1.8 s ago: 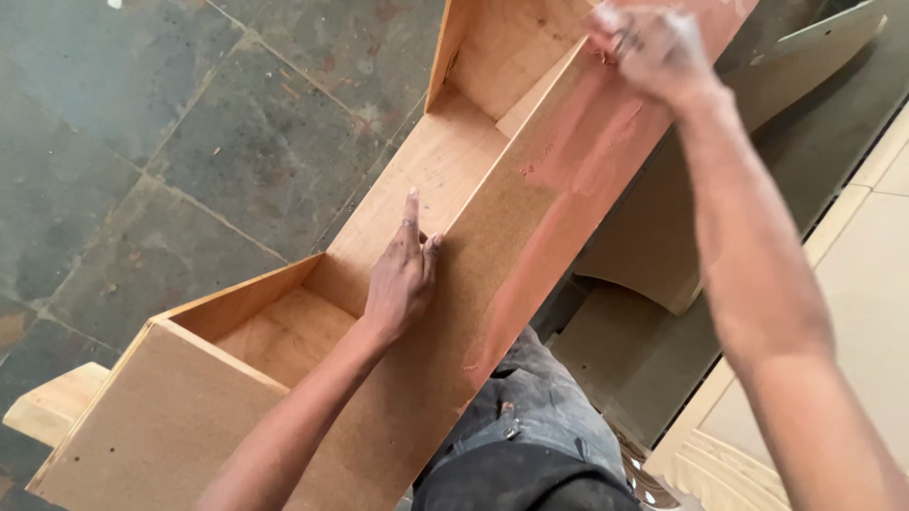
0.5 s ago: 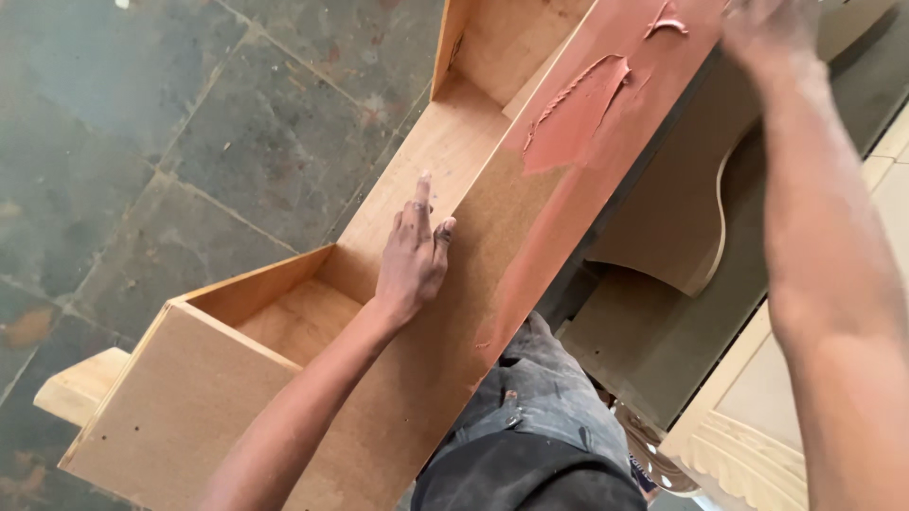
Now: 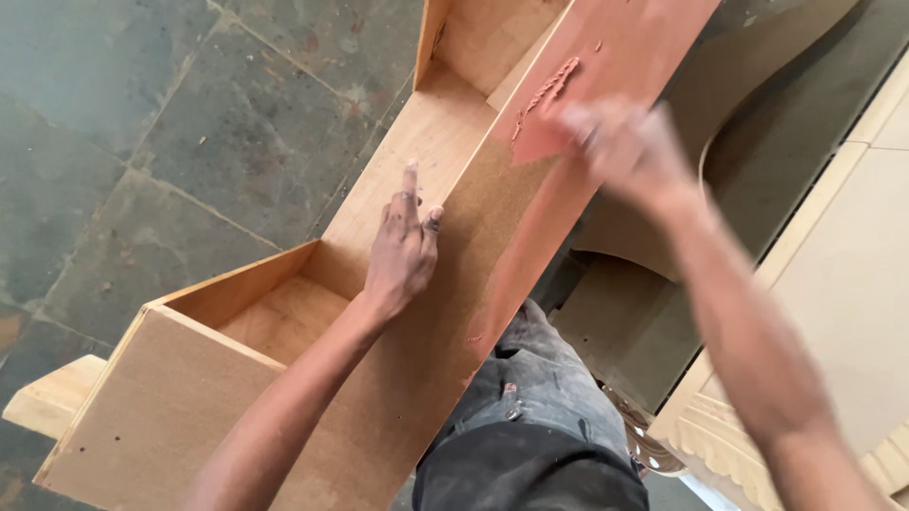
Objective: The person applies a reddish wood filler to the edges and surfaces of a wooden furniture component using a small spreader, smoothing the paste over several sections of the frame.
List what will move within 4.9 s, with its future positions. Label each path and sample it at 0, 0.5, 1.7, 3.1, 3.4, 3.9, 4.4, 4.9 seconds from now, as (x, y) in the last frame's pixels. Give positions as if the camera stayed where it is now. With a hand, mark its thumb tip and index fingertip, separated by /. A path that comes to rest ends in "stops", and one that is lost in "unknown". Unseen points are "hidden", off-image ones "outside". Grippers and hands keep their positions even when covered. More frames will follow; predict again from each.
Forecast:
small flat filler spreader: (577, 125) (586, 93) hidden (580, 248) (606, 226) (565, 289) (584, 82) (415, 238)
left hand: (436, 213)/(405, 165) (414, 192)/(378, 150) (416, 204)/(390, 156) (396, 316)/(379, 259) (389, 305)/(367, 253) (386, 305)/(364, 253) (393, 300)/(371, 251) (378, 300)/(359, 253)
right hand: (577, 117)/(554, 116) (583, 117)/(568, 86) unknown

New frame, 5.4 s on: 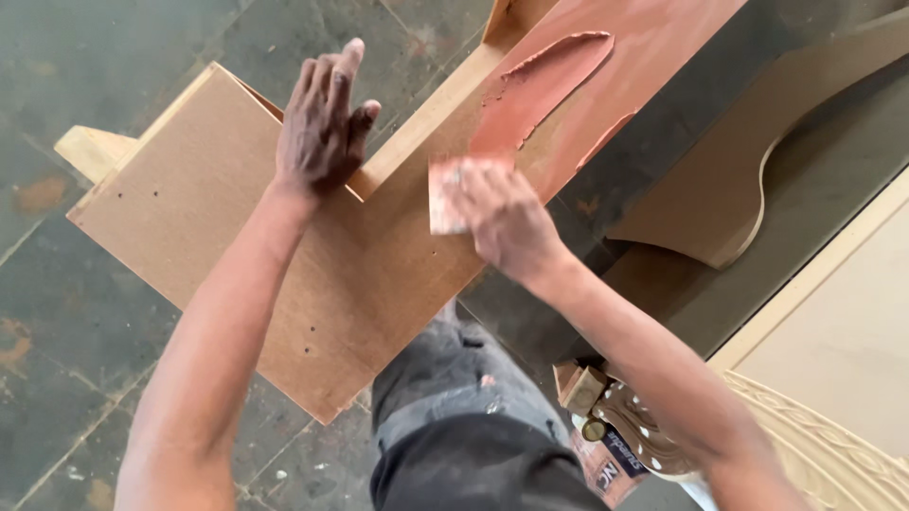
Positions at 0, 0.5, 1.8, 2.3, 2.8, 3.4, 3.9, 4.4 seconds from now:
small flat filler spreader: (460, 193) (539, 56) hidden (599, 119) (613, 93) (629, 60) (649, 84) hidden
left hand: (377, 101)/(355, 40) (404, 97)/(377, 27) (416, 147)/(410, 89) (422, 151)/(424, 95) (418, 147)/(418, 93) stops
right hand: (480, 204)/(455, 173) (542, 47)/(527, 39) unknown

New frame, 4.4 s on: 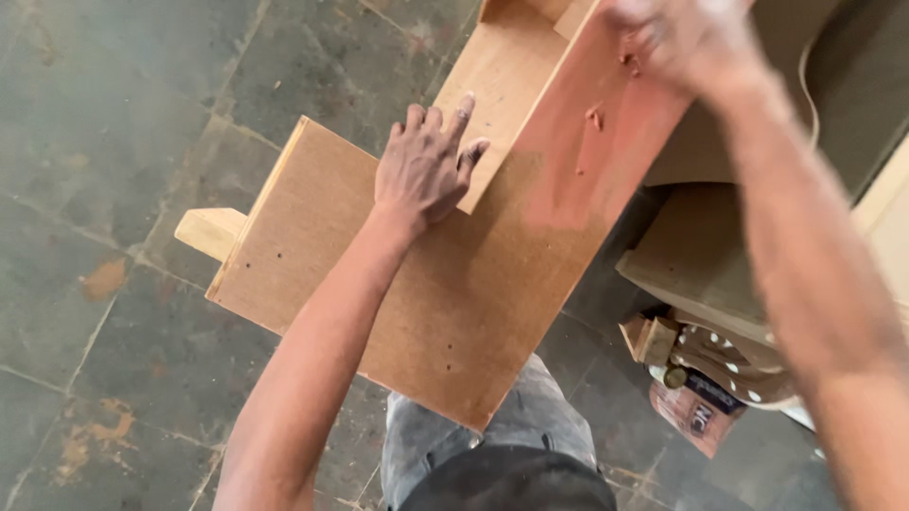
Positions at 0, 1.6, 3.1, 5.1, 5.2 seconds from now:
small flat filler spreader: hidden (609, 156) hidden (464, 449) (484, 459)
left hand: (482, 143)/(465, 93) (474, 115)/(453, 61) (487, 186)/(476, 135) unknown

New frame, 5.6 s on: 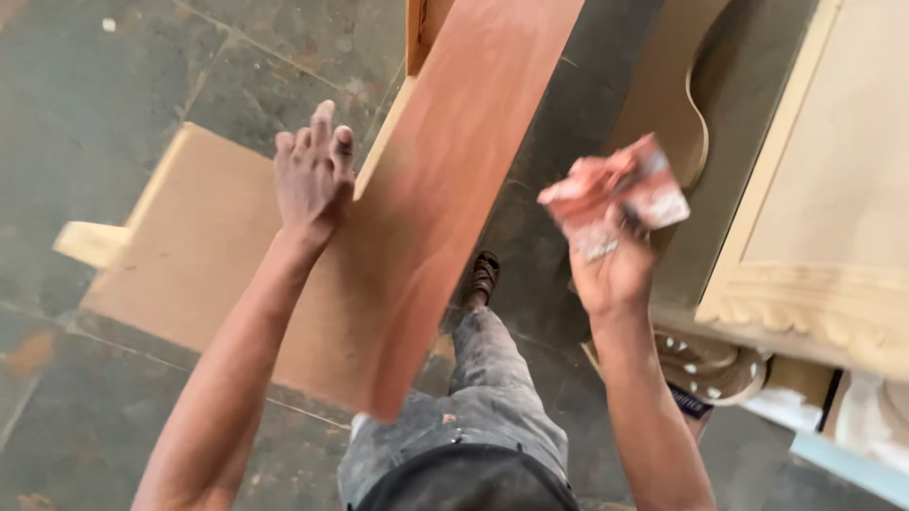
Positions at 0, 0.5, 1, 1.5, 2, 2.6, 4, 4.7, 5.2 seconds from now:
small flat filler spreader: (614, 194) outside outside outside outside outside outside outside outside
left hand: (346, 131)/(332, 108) (615, 16)/outside outside outside outside outside outside outside outside
right hand: (615, 218)/(634, 162) outside outside outside outside outside outside outside outside

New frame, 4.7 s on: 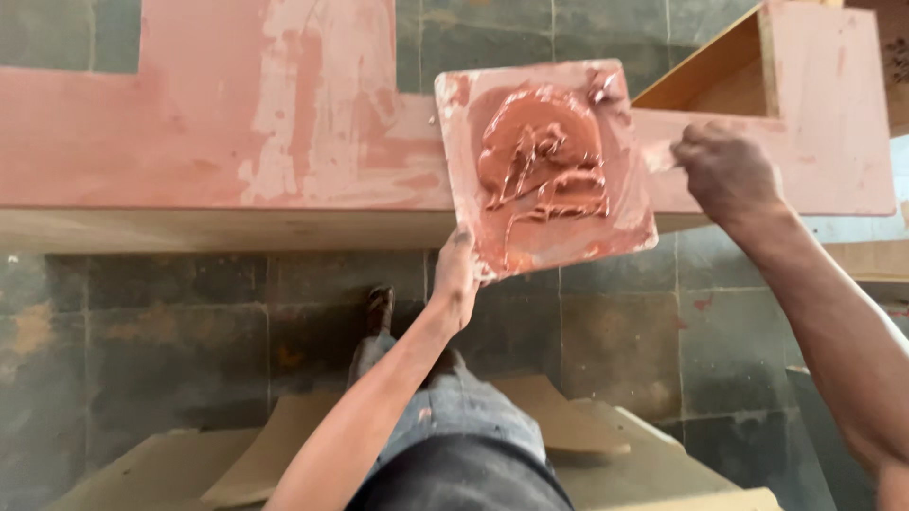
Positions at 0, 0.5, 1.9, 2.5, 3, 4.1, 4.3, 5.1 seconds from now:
small flat filler spreader: (662, 156) (503, 251) (572, 262) (532, 287) (635, 254) outside outside outside
left hand: (465, 225)/(479, 222) (451, 223)/(494, 229) (481, 238)/(503, 233) (483, 245)/(504, 238) (475, 242)/(500, 237) (119, 252)/(159, 231) outside outside
right hand: (680, 156)/(669, 156) (534, 258)/(503, 241) (609, 279)/(569, 253) (561, 304)/(535, 276) (634, 264)/(645, 241) unknown

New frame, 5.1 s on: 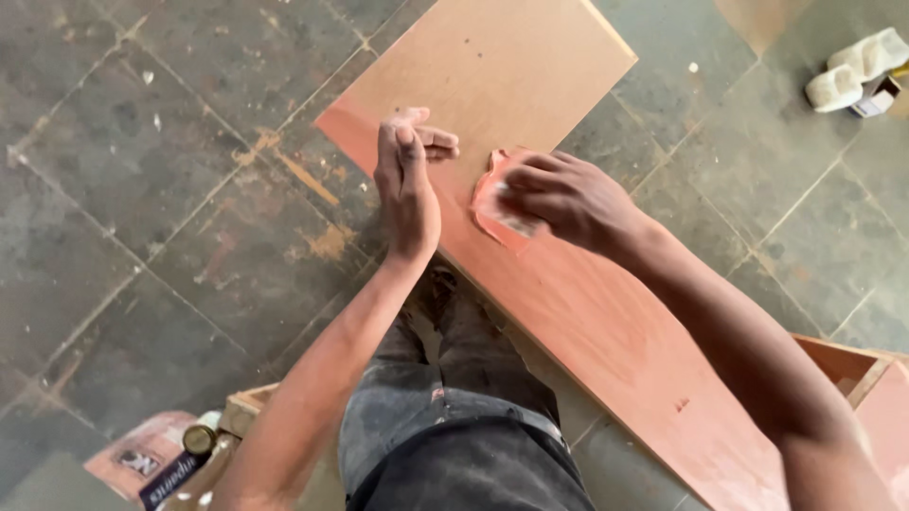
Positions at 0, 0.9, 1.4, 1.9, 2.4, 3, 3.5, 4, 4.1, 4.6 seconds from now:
small flat filler spreader: (511, 202) (588, 264) (531, 222) (601, 267) (457, 205) (390, 164) (399, 354) hidden hidden hidden
left hand: (403, 133)/(427, 117) (392, 110)/(416, 100) (436, 107)/(455, 93) (443, 78)/(466, 74) (451, 4)/(480, 17) (527, 28)/(549, 39) (537, 78)/(568, 63) (578, 180)/(615, 177) (580, 186)/(616, 185) (564, 195)/(595, 205)
right hand: (533, 211)/(505, 204) (598, 278)/(571, 250) (554, 228)/(526, 221) (606, 286)/(604, 260) (447, 221)/(461, 199) (376, 211)/(395, 181) (410, 360)/(416, 357) unknown

